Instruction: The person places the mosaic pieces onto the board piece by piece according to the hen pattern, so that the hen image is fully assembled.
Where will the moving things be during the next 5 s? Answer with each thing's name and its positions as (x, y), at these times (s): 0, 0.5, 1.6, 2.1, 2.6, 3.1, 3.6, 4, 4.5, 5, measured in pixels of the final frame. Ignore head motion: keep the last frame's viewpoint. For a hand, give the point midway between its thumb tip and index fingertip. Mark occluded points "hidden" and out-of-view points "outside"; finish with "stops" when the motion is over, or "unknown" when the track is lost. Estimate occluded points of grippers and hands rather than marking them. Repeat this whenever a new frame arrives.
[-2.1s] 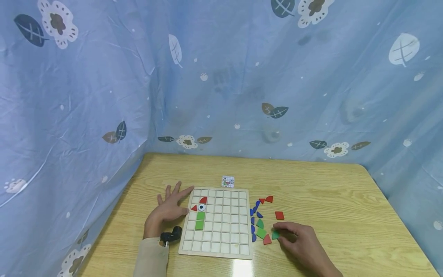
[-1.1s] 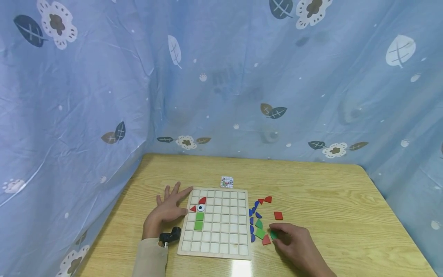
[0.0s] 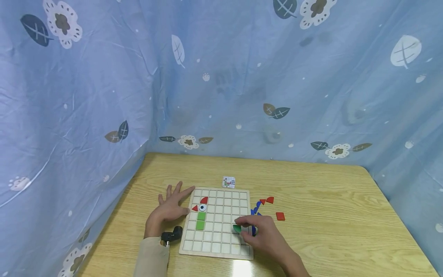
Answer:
dark green quarter-circle piece: (237, 229) (208, 232) (199, 235) stops
light green square piece: (262, 233) (262, 233) (262, 233) (262, 233) (262, 233) (261, 233) (278, 230) (278, 229) stops
right hand: (240, 230) (208, 233) (196, 238) (195, 240) (220, 229) (260, 238) (280, 231) stops

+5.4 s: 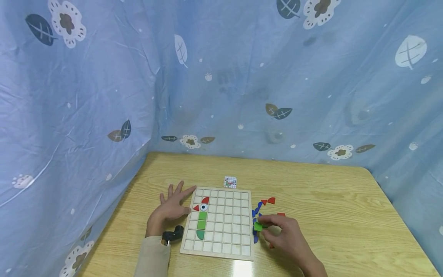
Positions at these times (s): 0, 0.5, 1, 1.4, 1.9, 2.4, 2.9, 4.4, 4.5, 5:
light green square piece: (258, 227) (228, 230) (210, 235) stops
dark green quarter-circle piece: (263, 224) (263, 224) (263, 224) (263, 224) (263, 224) (263, 224) (266, 225) (287, 239) stops
right hand: (262, 228) (231, 232) (212, 236) (209, 236) (205, 239) (223, 234) (265, 227) (289, 238) (287, 239) (283, 242)

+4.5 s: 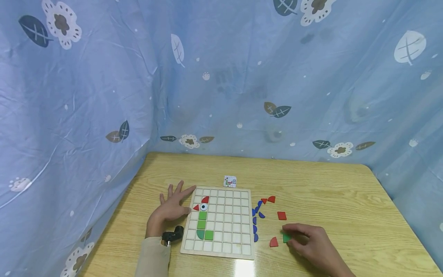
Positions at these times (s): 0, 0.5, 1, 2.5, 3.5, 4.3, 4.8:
dark green quarter-circle piece: (287, 238) (286, 241) (285, 240) (219, 236) stops
right hand: (287, 238) (283, 241) (283, 240) (215, 237) (217, 234) (256, 232) (273, 212)

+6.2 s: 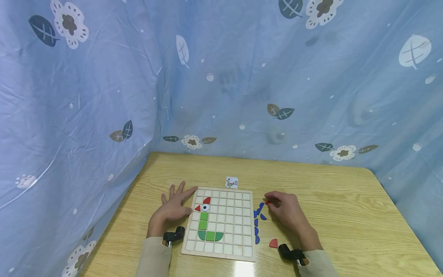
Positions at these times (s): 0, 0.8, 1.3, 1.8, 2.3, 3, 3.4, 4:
red triangle piece: (267, 203) (244, 228) (216, 242) (209, 248) stops
right hand: (268, 202) (245, 229) (215, 244) (204, 250) (205, 253) (233, 256) (264, 260) (276, 245)

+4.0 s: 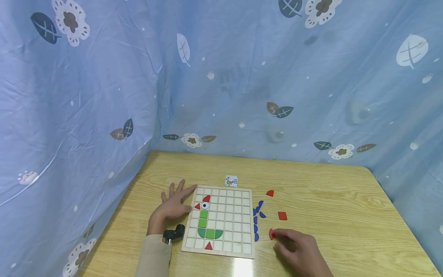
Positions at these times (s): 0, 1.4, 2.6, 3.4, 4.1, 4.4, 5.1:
red quarter-circle piece: (272, 234) (256, 226) (212, 223) stops
right hand: (275, 242) (256, 228) (209, 225) (207, 224) (239, 223) (269, 214) (285, 209)

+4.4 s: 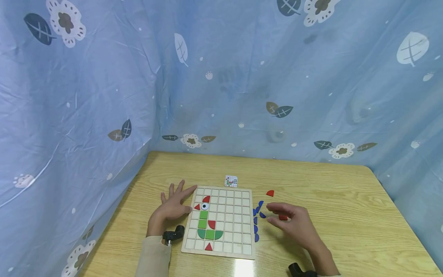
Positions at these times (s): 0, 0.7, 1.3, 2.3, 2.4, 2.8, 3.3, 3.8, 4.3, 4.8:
red square piece: (283, 218) (283, 218) (283, 215) (276, 212) (273, 212) (256, 215) (236, 218) (223, 225) stops
right hand: (269, 214) (285, 209) (285, 214) (280, 212) (276, 212) (258, 216) (238, 218) (224, 225) stops

